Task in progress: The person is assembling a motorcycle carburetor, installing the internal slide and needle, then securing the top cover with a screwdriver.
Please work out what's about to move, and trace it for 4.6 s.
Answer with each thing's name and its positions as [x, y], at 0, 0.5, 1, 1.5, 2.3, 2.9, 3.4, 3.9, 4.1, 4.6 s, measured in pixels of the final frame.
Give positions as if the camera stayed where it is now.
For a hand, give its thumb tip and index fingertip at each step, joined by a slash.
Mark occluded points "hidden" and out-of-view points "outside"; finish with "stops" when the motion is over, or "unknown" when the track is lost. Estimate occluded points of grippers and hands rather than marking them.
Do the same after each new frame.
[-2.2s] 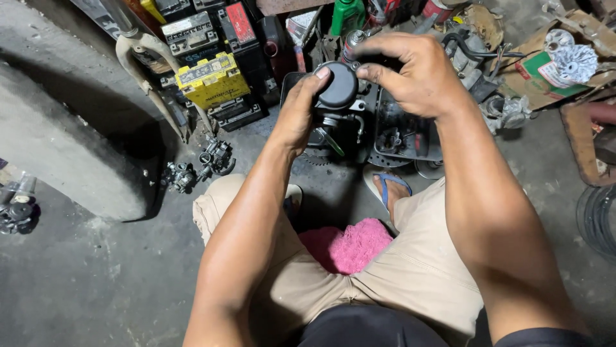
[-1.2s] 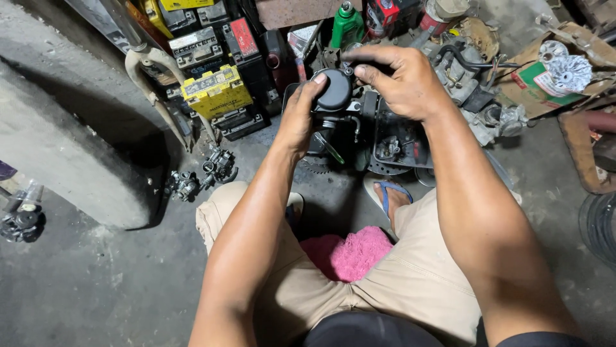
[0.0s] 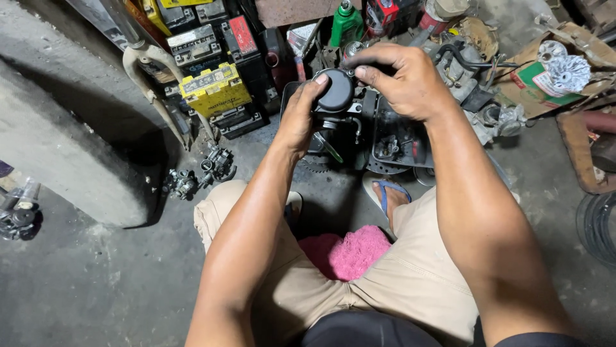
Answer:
carburetor with black cap: [333, 96] [327, 86] [324, 85] [310, 76] [299, 70] [306, 74] [301, 75] [308, 82] [325, 91] [334, 100]
red and black screwdriver: [418, 148] [418, 148] [417, 140] [399, 77] [388, 80] [410, 76] [415, 68] [419, 70] [402, 78] [363, 89]
left hand: [322, 77]/[334, 81] [325, 77]/[309, 74] [319, 73]/[308, 70] [319, 76]/[289, 61] [322, 75]/[269, 53] [328, 85]/[274, 52] [315, 79]/[274, 59] [311, 76]/[292, 66] [328, 87]/[310, 73] [344, 97]/[323, 77]
right hand: [357, 72]/[347, 60] [417, 101]/[440, 111] [414, 133]/[432, 130] [396, 82]/[405, 84] [384, 92]/[376, 65] [414, 87]/[418, 65] [433, 72]/[441, 51] [420, 96]/[422, 75] [370, 124]/[371, 59] [355, 128]/[348, 75]

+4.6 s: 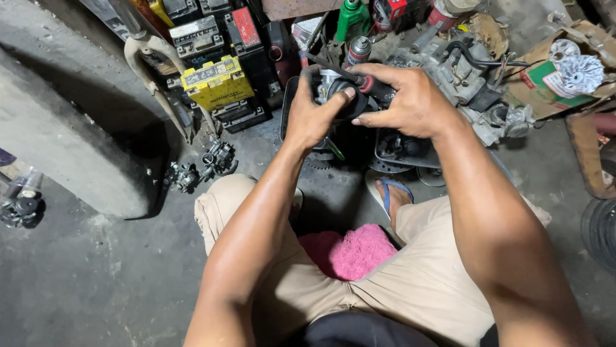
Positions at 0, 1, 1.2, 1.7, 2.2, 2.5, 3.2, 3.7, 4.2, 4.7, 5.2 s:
carburetor with black cap: [337, 94] [303, 67] [303, 67] [302, 66] [293, 66] [292, 68] [292, 72] [292, 72] [294, 73] [297, 75] [299, 76]
red and black screwdriver: [366, 84] [400, 63] [399, 63] [401, 65] [397, 59] [397, 63] [395, 64] [394, 69] [395, 68] [399, 73] [399, 74]
left hand: [348, 92]/[327, 71] [324, 69]/[276, 49] [325, 68]/[276, 49] [326, 73]/[269, 48] [320, 74]/[259, 45] [318, 77]/[257, 50] [318, 79]/[258, 52] [324, 83]/[255, 49] [324, 82]/[256, 49] [323, 86]/[262, 55] [324, 88]/[263, 54]
right hand: [358, 124]/[352, 70] [413, 81]/[413, 54] [412, 79]/[412, 53] [422, 82]/[419, 46] [418, 72]/[434, 47] [439, 55]/[434, 50] [438, 66]/[438, 58] [440, 62]/[435, 89] [423, 74]/[429, 66] [446, 54]/[424, 81] [433, 76]/[429, 76]

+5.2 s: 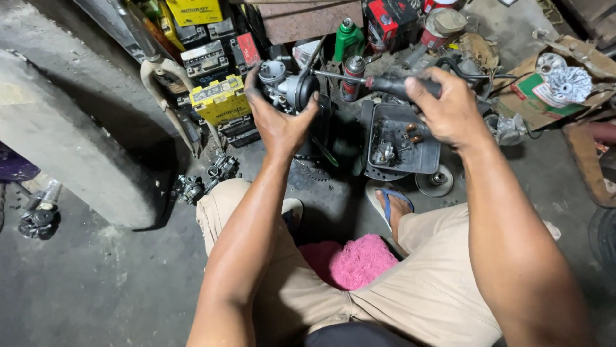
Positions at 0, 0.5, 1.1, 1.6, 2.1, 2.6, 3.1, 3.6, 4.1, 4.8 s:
carburetor with black cap: [289, 86] [294, 82] [297, 89] [297, 87] [309, 94] [309, 92] [326, 81] [325, 78] [314, 80] [337, 87]
red and black screwdriver: [379, 83] [378, 104] [402, 110] [398, 144] hidden hidden hidden hidden hidden hidden
left hand: [312, 96]/[256, 68] [316, 88]/[266, 65] [281, 73]/[299, 78] [281, 73]/[296, 80] [300, 77]/[298, 84] [304, 84]/[292, 85] [352, 115]/[299, 59] [273, 78]/[327, 79] [323, 92]/[291, 70] [286, 88]/[308, 75]
right hand: [407, 82]/[408, 84] [385, 124]/[383, 105] [394, 137]/[404, 120] [391, 139]/[404, 132] [332, 80]/[347, 86] [345, 76]/[350, 69] [329, 99]/[343, 71] [330, 104]/[341, 73] [334, 114]/[348, 50] [323, 117]/[355, 58]

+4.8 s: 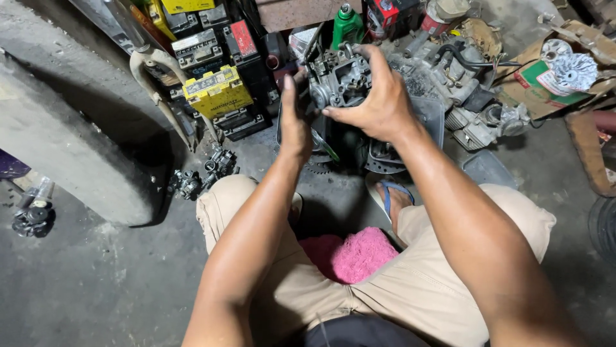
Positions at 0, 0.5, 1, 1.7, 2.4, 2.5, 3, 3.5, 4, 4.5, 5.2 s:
carburetor with black cap: [339, 80] [346, 110] [352, 89] [343, 86] [337, 82] [337, 82] stops
copper carburetor float: hidden hidden [416, 125] [408, 128] [410, 101] [410, 102] [391, 122] hidden hidden hidden hidden
metal float bowl: [384, 147] [384, 147] [384, 147] [384, 147] [384, 147] [384, 147] [384, 147] [384, 147] [384, 147] [384, 147] [393, 137]
left hand: [285, 81]/[308, 67] [340, 109]/[340, 102] [343, 88]/[332, 85] [338, 79]/[338, 89] [331, 80]/[332, 81] [330, 80]/[333, 82] [329, 80]/[333, 82] [328, 80]/[331, 80] [327, 79]/[330, 79] stops
right hand: [324, 112]/[358, 48] [350, 147]/[339, 79] [411, 76]/[425, 63] [412, 128]/[413, 121] [400, 116]/[405, 90] [401, 116]/[408, 86] [384, 129]/[381, 116] [422, 127]/[422, 126] [402, 109]/[413, 111] [409, 129]/[423, 130] [398, 131]/[412, 136]

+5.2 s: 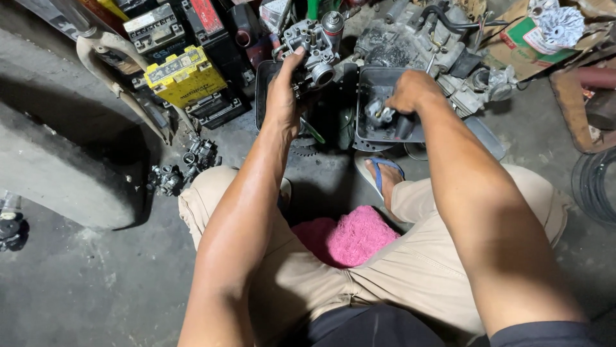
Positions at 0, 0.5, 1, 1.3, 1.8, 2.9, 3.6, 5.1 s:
metal float bowl: [379, 112] [393, 98] [402, 90] hidden hidden hidden [393, 96] [375, 115]
right hand: [384, 105]/[399, 109] [398, 89]/[404, 83] [368, 110]/[366, 96] [370, 106]/[366, 90] [380, 107]/[372, 88] [380, 104]/[386, 85] [400, 96]/[412, 89] [379, 111]/[385, 92]

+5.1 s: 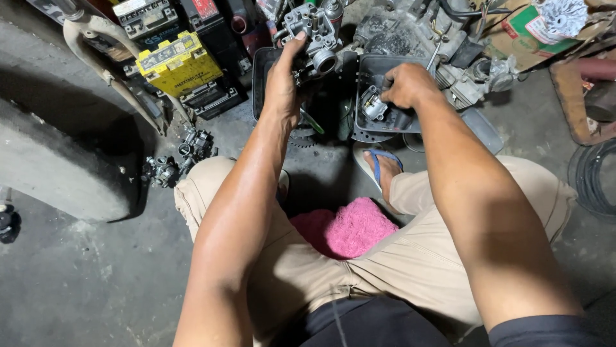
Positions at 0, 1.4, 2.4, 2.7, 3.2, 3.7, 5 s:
red and black screwdriver: [430, 64] [430, 64] [430, 64] [430, 64] [412, 95] [396, 111] [396, 111]
right hand: [379, 100]/[386, 80] [396, 73]/[404, 70] [396, 99]/[407, 95] [389, 81]/[391, 78] [412, 77]/[417, 76] [377, 84]/[378, 84] [381, 98]/[386, 69]

